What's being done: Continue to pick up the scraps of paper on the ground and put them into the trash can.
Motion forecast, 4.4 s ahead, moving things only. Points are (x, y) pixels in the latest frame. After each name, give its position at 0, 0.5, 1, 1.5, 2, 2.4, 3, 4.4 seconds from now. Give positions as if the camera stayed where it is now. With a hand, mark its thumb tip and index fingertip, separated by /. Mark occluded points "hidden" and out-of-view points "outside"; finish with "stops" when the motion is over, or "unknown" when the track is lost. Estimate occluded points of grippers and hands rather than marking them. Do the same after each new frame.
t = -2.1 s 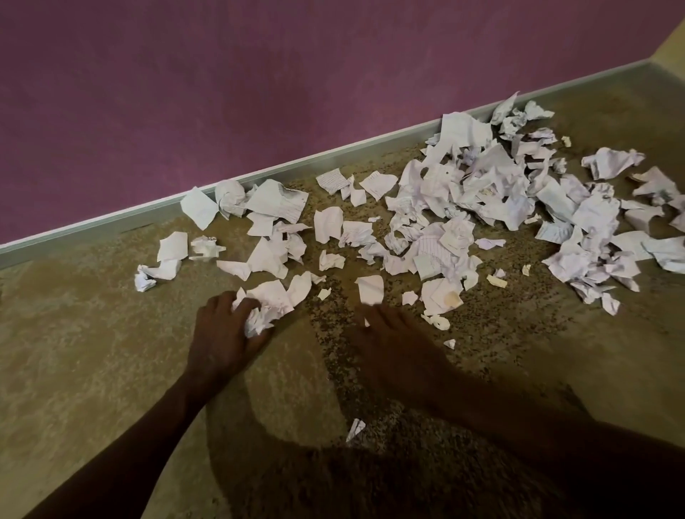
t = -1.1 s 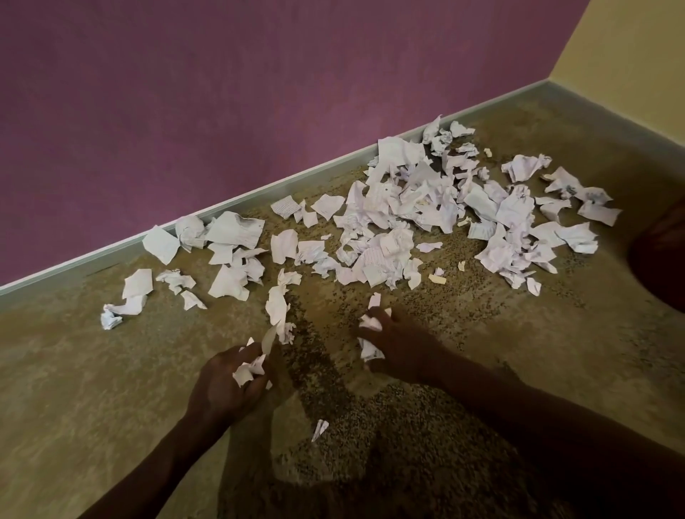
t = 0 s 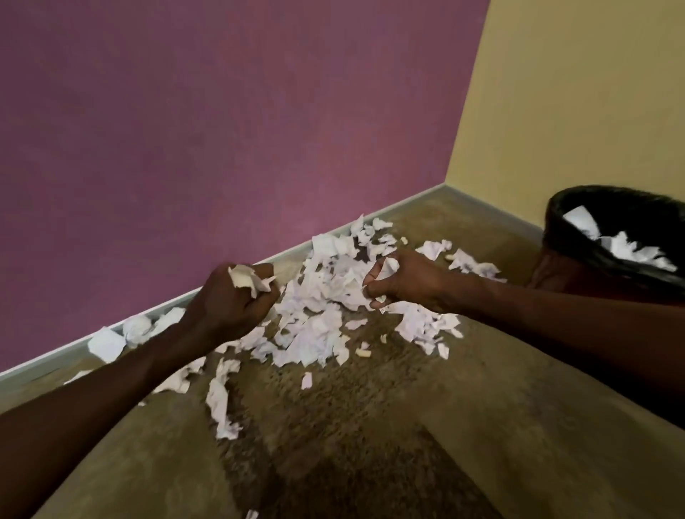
handful of torn white paper: (249, 279) (470, 172) (649, 175) (620, 253) hidden hidden hidden hidden
small handful of white paper scraps: (386, 270) (556, 192) outside hidden hidden hidden hidden hidden
left hand: (277, 279)/(257, 312) (473, 186)/(465, 212) (658, 171)/(644, 189) (650, 197)/(631, 225) (648, 156)/(616, 188) (501, 149)/(479, 173) (293, 245)/(293, 259) (206, 451)/(201, 460)
right hand: (371, 297)/(370, 290) (525, 209)/(531, 210) (683, 203)/(684, 203) (671, 242)/(665, 240) (655, 215)/(655, 204) (535, 195)/(531, 175) (358, 252)/(354, 241) (255, 386)/(251, 390)

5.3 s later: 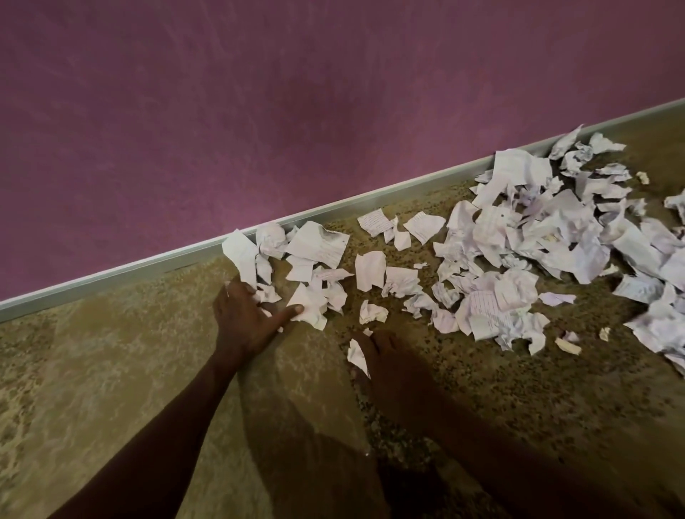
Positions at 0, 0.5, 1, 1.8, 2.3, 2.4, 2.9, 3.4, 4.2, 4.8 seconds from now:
wad of crumpled white paper: (255, 255) (271, 299) (269, 311) (270, 326) (238, 250) (257, 240) (285, 236) (288, 236) (254, 229) (362, 86)
bunch of white paper strips: (359, 356) (386, 358) (357, 381) (410, 357) (379, 360) (379, 359) (388, 296) (363, 285) (397, 266) (618, 176)
left hand: (297, 302)/(259, 302) (271, 307)/(272, 292) (286, 311)/(275, 316) (287, 313)/(274, 328) (242, 245)/(220, 254) (270, 231)/(236, 252) (299, 239)/(275, 238) (304, 246)/(279, 243) (273, 231)/(258, 241) (386, 94)/(369, 109)
right hand: (352, 365)/(353, 328) (382, 325)/(384, 334) (358, 397)/(358, 377) (389, 328)/(390, 337) (370, 359)/(369, 347) (369, 355)/(368, 340) (378, 289)/(379, 294) (342, 305)/(362, 273) (373, 229)/(383, 251) (573, 98)/(551, 142)

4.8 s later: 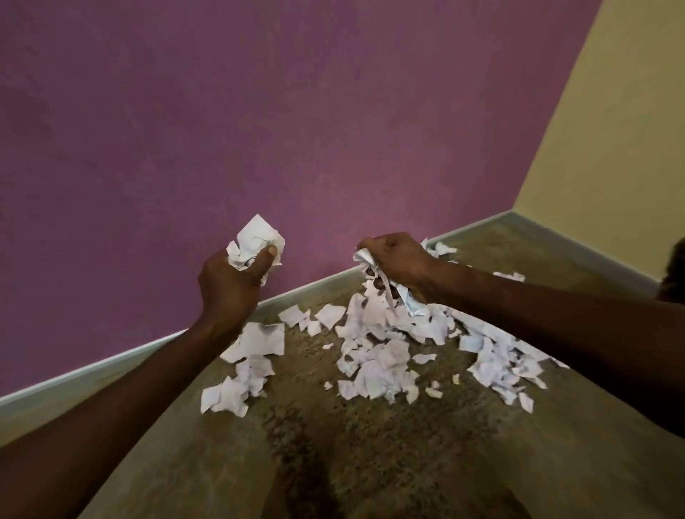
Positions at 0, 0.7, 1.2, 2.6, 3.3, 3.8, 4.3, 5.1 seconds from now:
wad of crumpled white paper: (256, 244) (563, 168) outside hidden hidden hidden hidden hidden
bunch of white paper strips: (385, 280) (671, 224) outside hidden hidden hidden hidden hidden
bunch of lined paper scraps: (246, 364) (246, 364) (246, 364) (246, 364) (246, 364) (246, 364) (257, 344) (259, 339)
left hand: (270, 247)/(262, 253) (588, 166)/(556, 177) outside (604, 196)/(605, 204) (334, 263)/(341, 260) (271, 341)/(239, 320) (284, 356)/(247, 326) (263, 335)/(253, 328)
right hand: (357, 247)/(354, 266) (658, 174)/(651, 195) outside outside/(684, 224) (440, 270)/(438, 268) (361, 359)/(354, 335) (335, 349)/(332, 340) (289, 338)/(287, 312)

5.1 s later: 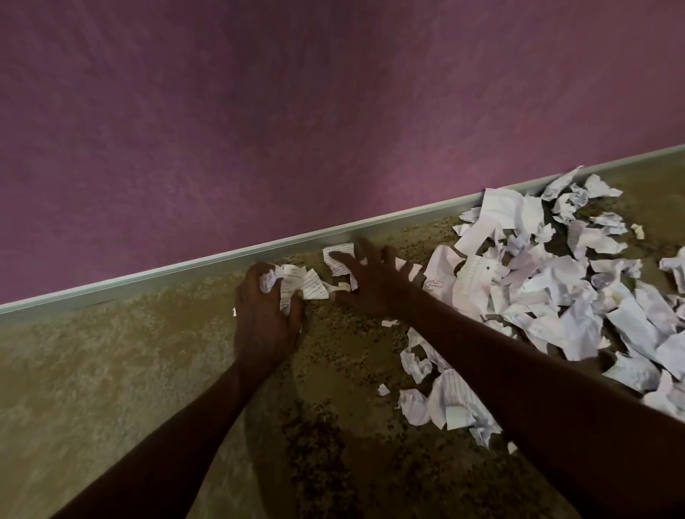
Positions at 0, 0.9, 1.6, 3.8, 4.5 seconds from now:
bunch of lined paper scraps: (291, 285) (292, 301) (284, 318) hidden hidden
bunch of crumpled paper scraps: (353, 264) (379, 261) (479, 315) hidden hidden
left hand: (297, 291)/(283, 274) (296, 294)/(292, 288) (271, 321)/(279, 307) unknown
right hand: (333, 297)/(335, 254) (386, 268)/(384, 263) (483, 330)/(470, 321) unknown

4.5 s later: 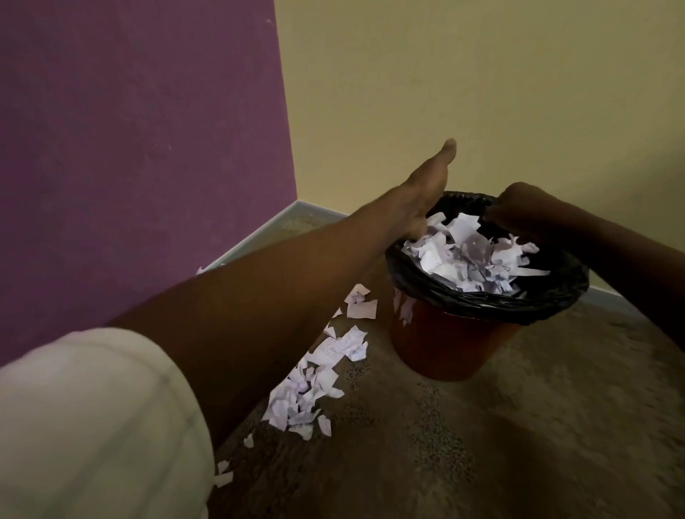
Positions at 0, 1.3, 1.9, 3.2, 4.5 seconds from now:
large bundle of white paper scraps: hidden (136, 410) (136, 410) (152, 400) (144, 391)
left hand: (453, 143)/(435, 170) outside outside (154, 398)/(102, 394) (88, 410)/(88, 406)
right hand: (491, 218)/(500, 224) (193, 349)/(181, 356) (157, 406)/(149, 410) (155, 469)/(162, 389) (162, 411)/(172, 411)

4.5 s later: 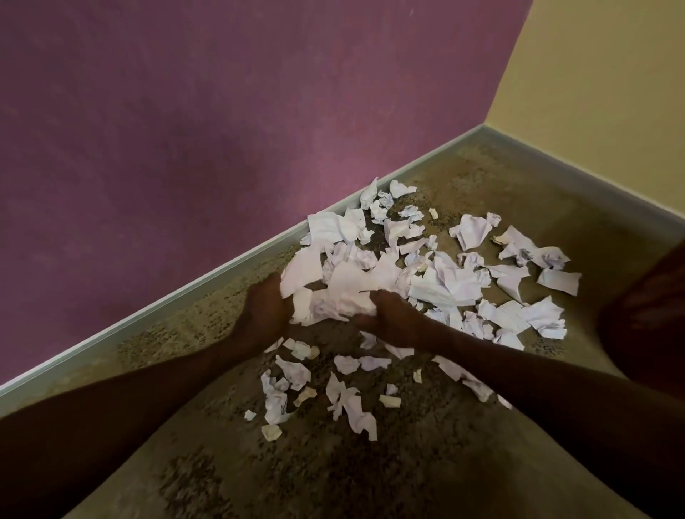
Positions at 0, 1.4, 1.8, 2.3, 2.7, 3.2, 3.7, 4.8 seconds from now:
large bundle of white paper scraps: (334, 291) outside outside hidden hidden hidden hidden hidden
cluster of small paper bits: (283, 383) (283, 383) (283, 383) (283, 383) (283, 383) (283, 383) (284, 380) (304, 339)
cluster of small twisted paper scraps: (352, 405) (352, 405) (352, 405) (352, 405) (352, 405) (352, 405) (353, 398) (328, 351)
left hand: (287, 291)/(283, 287) outside outside outside (439, 152)/(435, 185) (332, 357)/(311, 327) (298, 419)/(264, 337) (316, 341)/(304, 325)
right hand: (353, 318)/(364, 322) outside outside outside (494, 249)/(502, 245) (404, 395)/(400, 354) (372, 380)/(369, 358) (332, 360)/(332, 332)

